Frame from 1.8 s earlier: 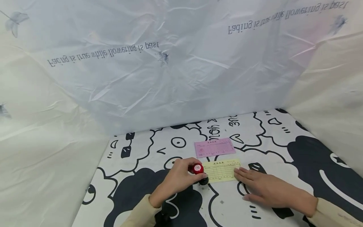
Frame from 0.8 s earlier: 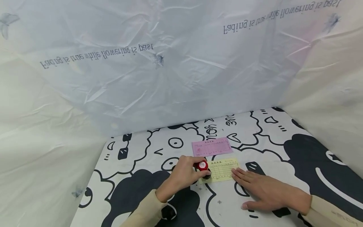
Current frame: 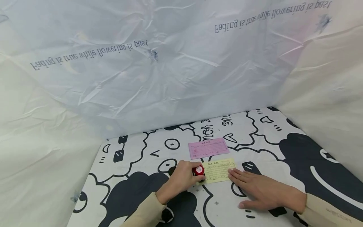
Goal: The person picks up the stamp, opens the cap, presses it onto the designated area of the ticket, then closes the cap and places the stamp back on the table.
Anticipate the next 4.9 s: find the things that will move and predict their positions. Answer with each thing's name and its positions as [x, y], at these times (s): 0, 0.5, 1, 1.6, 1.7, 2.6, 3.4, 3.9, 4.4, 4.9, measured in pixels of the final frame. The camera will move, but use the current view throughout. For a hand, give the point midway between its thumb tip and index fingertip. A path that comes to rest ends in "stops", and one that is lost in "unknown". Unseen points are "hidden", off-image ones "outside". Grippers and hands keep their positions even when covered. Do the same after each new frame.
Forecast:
red-handled stamp: [200, 172] [200, 172] [195, 164] [188, 169] [187, 169] [180, 175] [181, 176] [180, 177] [177, 178] [176, 178]
yellow ticket: [218, 170] [218, 170] [218, 170] [218, 170] [218, 170] [214, 172] [219, 163] [209, 148] stops
left hand: [207, 174] [207, 174] [202, 165] [195, 170] [194, 172] [187, 178] [187, 179] [187, 180] [184, 180] [183, 180]

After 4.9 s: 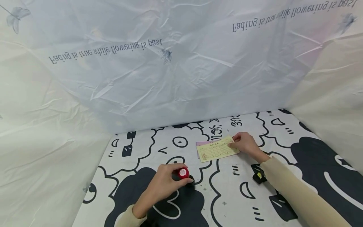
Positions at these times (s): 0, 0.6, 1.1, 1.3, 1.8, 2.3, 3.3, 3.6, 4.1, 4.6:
red-handled stamp: [185, 175] [177, 175] [163, 178] [157, 176] [155, 174] [159, 174] [174, 166] [179, 164] [186, 166] [187, 166]
black stamp cap: hidden [181, 169] [181, 169] [181, 169] [180, 168] [180, 169] [194, 160] [198, 164] stops
left hand: [192, 178] [184, 177] [169, 178] [163, 177] [159, 174] [161, 172] [172, 168] [177, 165] [184, 167] [185, 167]
right hand: [233, 144] [221, 144] [196, 163] [188, 168] [180, 171] [178, 173] [194, 163] [198, 165] stops

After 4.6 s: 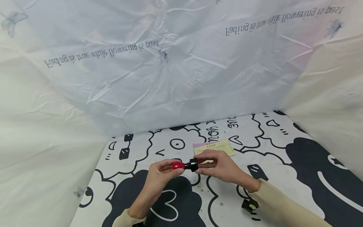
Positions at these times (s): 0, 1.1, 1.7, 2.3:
red-handled stamp: [184, 166] [169, 159] [147, 157] [146, 158]
black stamp cap: [195, 165] [178, 162] [152, 163] [150, 164]
left hand: [182, 168] [168, 156] [150, 153] [149, 155]
right hand: [196, 166] [198, 172] [209, 167] [212, 169]

